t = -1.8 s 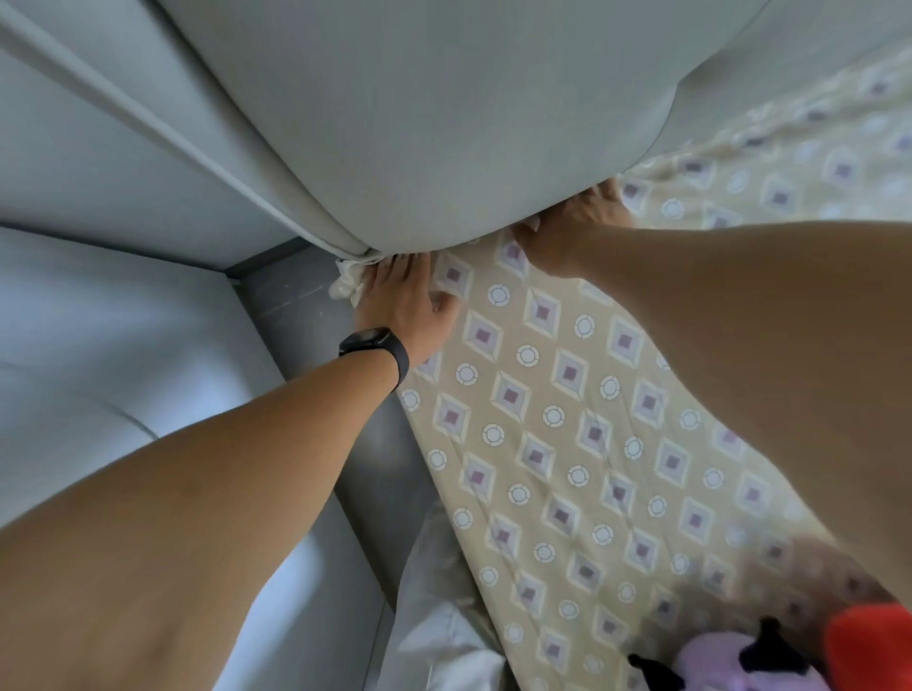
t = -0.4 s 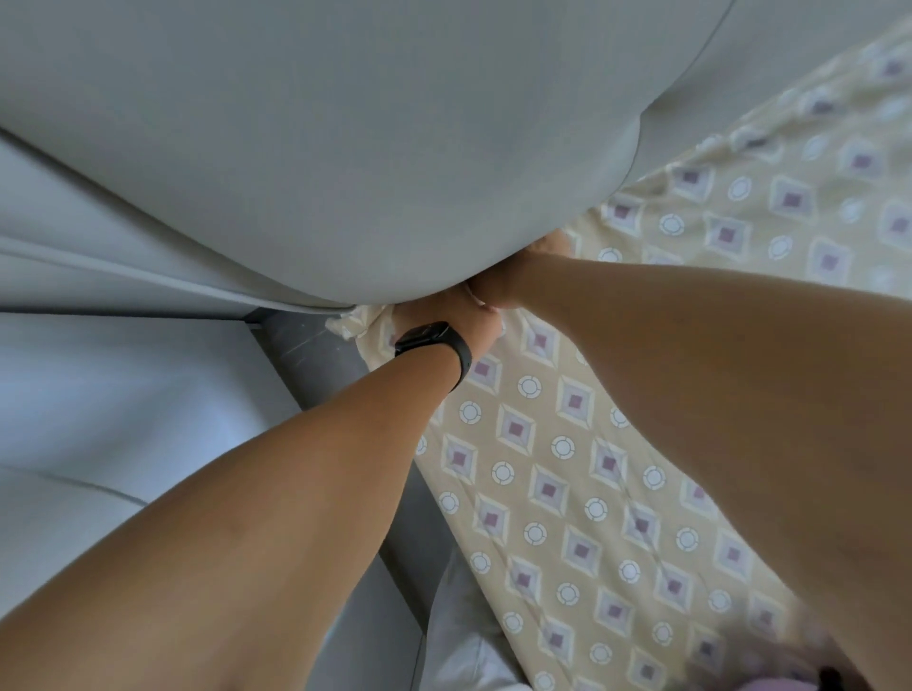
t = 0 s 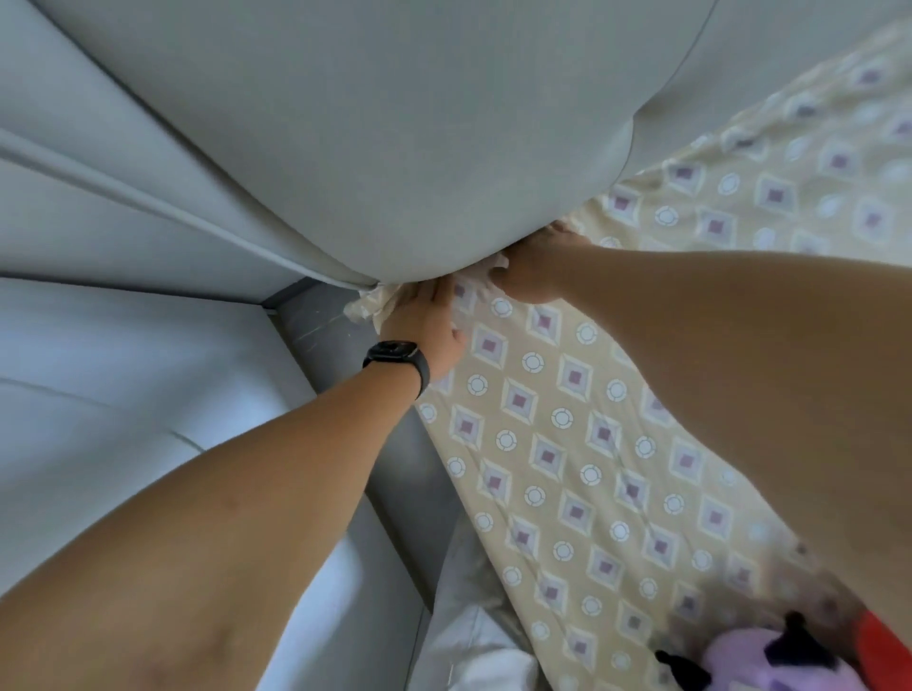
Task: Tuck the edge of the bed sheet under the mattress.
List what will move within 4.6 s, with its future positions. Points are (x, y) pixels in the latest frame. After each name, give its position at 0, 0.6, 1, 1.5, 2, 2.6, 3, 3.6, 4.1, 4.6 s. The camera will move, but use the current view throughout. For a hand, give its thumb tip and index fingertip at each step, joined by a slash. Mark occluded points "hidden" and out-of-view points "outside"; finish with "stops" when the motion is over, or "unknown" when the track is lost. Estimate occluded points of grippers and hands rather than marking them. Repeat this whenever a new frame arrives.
beige diamond-patterned bed sheet: (613, 427) outside stops
pale blue floral pillow: hidden outside outside outside outside outside outside outside outside (904, 445)
left hand: (451, 323)/(449, 280) (537, 586)/(523, 542) outside outside outside outside outside outside outside outside
right hand: (496, 263)/(497, 235) (643, 659)/(632, 587) outside outside outside outside unknown

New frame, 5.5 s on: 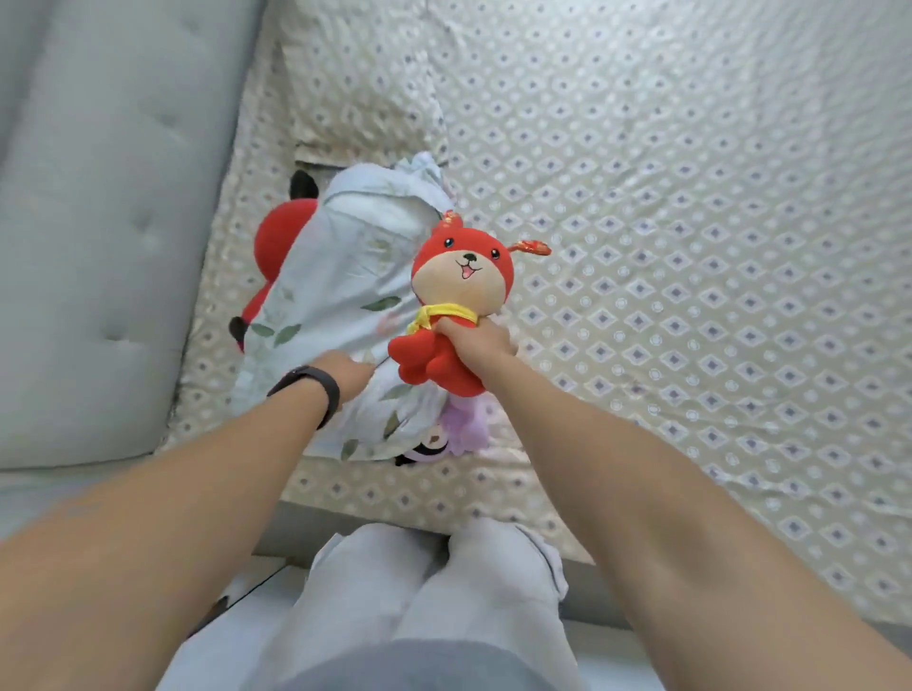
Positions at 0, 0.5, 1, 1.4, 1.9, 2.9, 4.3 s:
beige diamond-patterned bed sheet: (641, 242) (641, 242) (641, 242) (641, 242) (641, 242) (641, 242) (832, 464)
small red plush with cream face and yellow scarf: (456, 302) (229, 277) stops
left hand: (363, 368)/(350, 380) (210, 362)/(209, 372) (515, 404)/(502, 414) (684, 453)/(664, 457) (879, 458)/(863, 464) outside outside
right hand: (432, 317)/(450, 331) (279, 296)/(293, 297) (684, 437)/(666, 433) (799, 482)/(775, 461) outside outside outside

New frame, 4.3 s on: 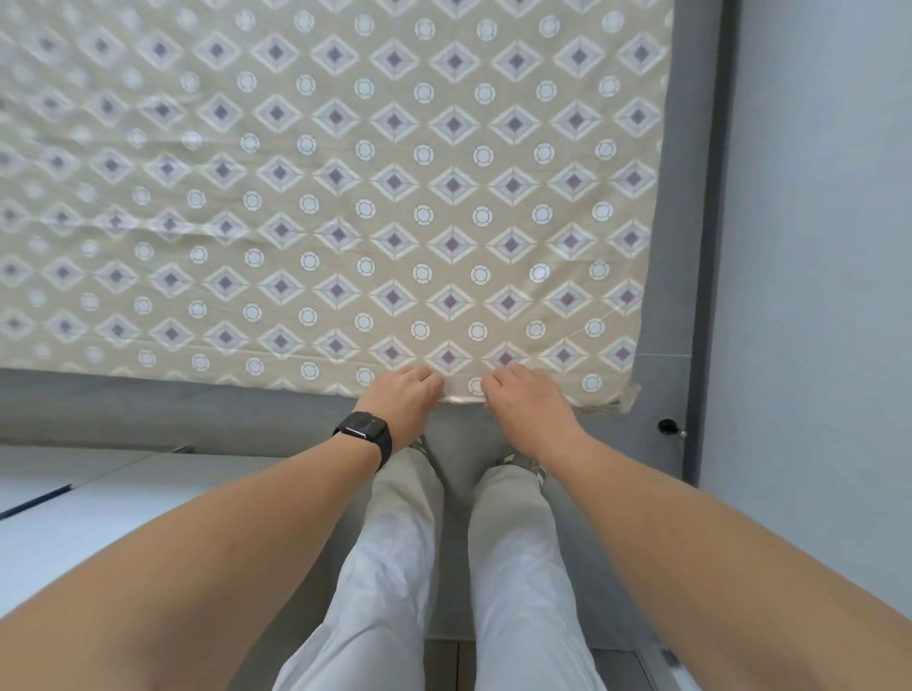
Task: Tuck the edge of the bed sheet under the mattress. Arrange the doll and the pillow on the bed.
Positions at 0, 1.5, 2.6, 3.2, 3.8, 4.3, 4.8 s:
beige diamond-patterned bed sheet: (356, 199) (119, 201) outside stops
left hand: (412, 403)/(424, 401) (75, 364)/(90, 373) outside unknown
right hand: (515, 420)/(505, 410) (129, 351)/(137, 355) outside unknown

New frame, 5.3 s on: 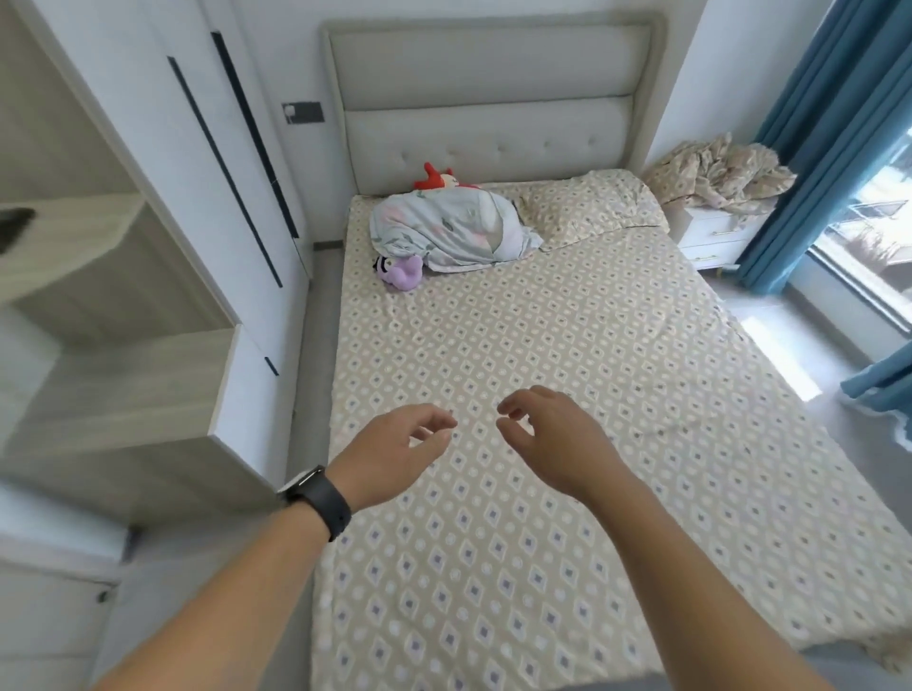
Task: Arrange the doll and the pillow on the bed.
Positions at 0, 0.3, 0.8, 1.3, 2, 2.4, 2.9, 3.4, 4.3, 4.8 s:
left hand: (448, 428)/(459, 422) (476, 456)/(486, 449) (614, 448)/(622, 444) (897, 398)/(896, 395) outside outside outside outside outside (891, 117)/(894, 117)
right hand: (499, 416)/(496, 408) (537, 437)/(529, 428) (691, 432)/(676, 427) outside outside outside outside outside outside outside/(906, 101)

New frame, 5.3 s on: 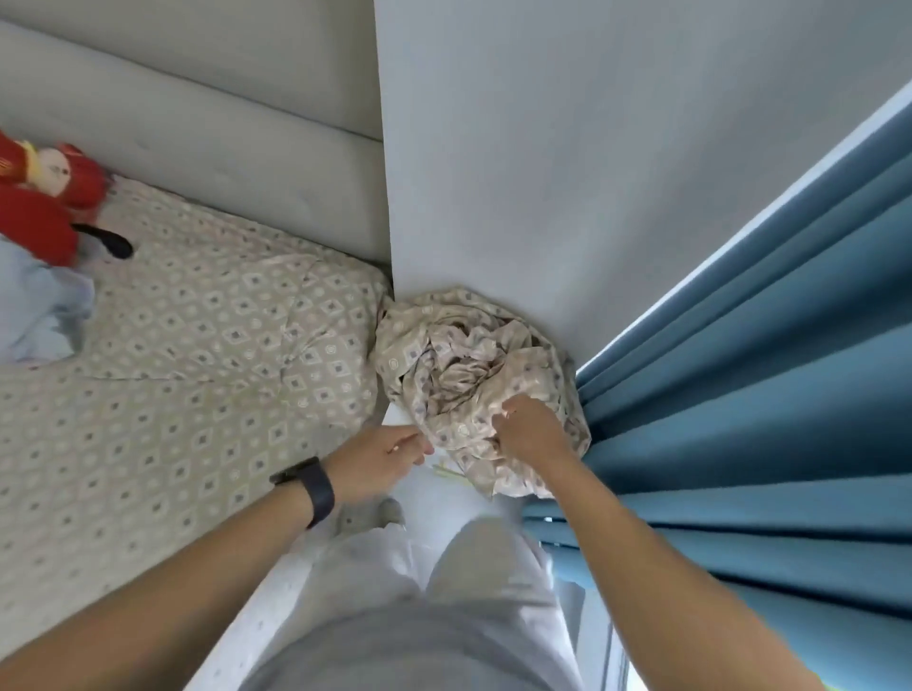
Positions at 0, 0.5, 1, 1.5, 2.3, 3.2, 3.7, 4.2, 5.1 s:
crumpled beige patterned duvet cover: (475, 382) (478, 375) (478, 379) (470, 384) (375, 506) hidden hidden hidden hidden
left hand: (420, 435)/(431, 453) (468, 379)/(472, 392) (461, 382)/(463, 381) (462, 450)/(425, 369) outside unknown
right hand: (497, 415)/(503, 406) (512, 371)/(546, 361) (531, 375)/(525, 382) (487, 378)/(489, 383) outside/(425, 619) unknown

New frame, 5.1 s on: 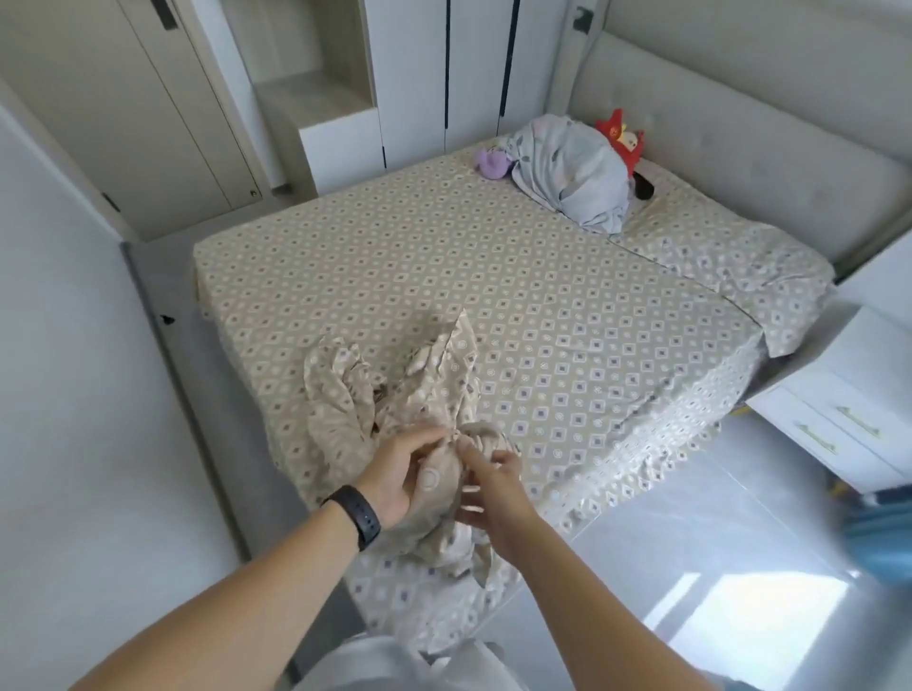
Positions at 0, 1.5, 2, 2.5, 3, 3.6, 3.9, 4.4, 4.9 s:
crumpled beige patterned duvet cover: (413, 435) (310, 369) (270, 285) (262, 193) (279, 260) (278, 278) (264, 265) (242, 251) (256, 227)
left hand: (452, 433)/(459, 443) (364, 356)/(362, 361) (330, 225)/(333, 233) (325, 105)/(324, 114) (293, 262)/(281, 267) (270, 283)/(262, 290) (274, 262)/(259, 268) (283, 240)/(294, 221) (315, 169)/(308, 169)
right hand: (456, 445)/(479, 453) (353, 336)/(363, 369) (327, 258)/(318, 261) (355, 114)/(337, 141) (325, 267)/(318, 290) (319, 291)/(322, 303) (323, 267)/(310, 270) (267, 190)/(275, 191) (354, 59)/(345, 71)

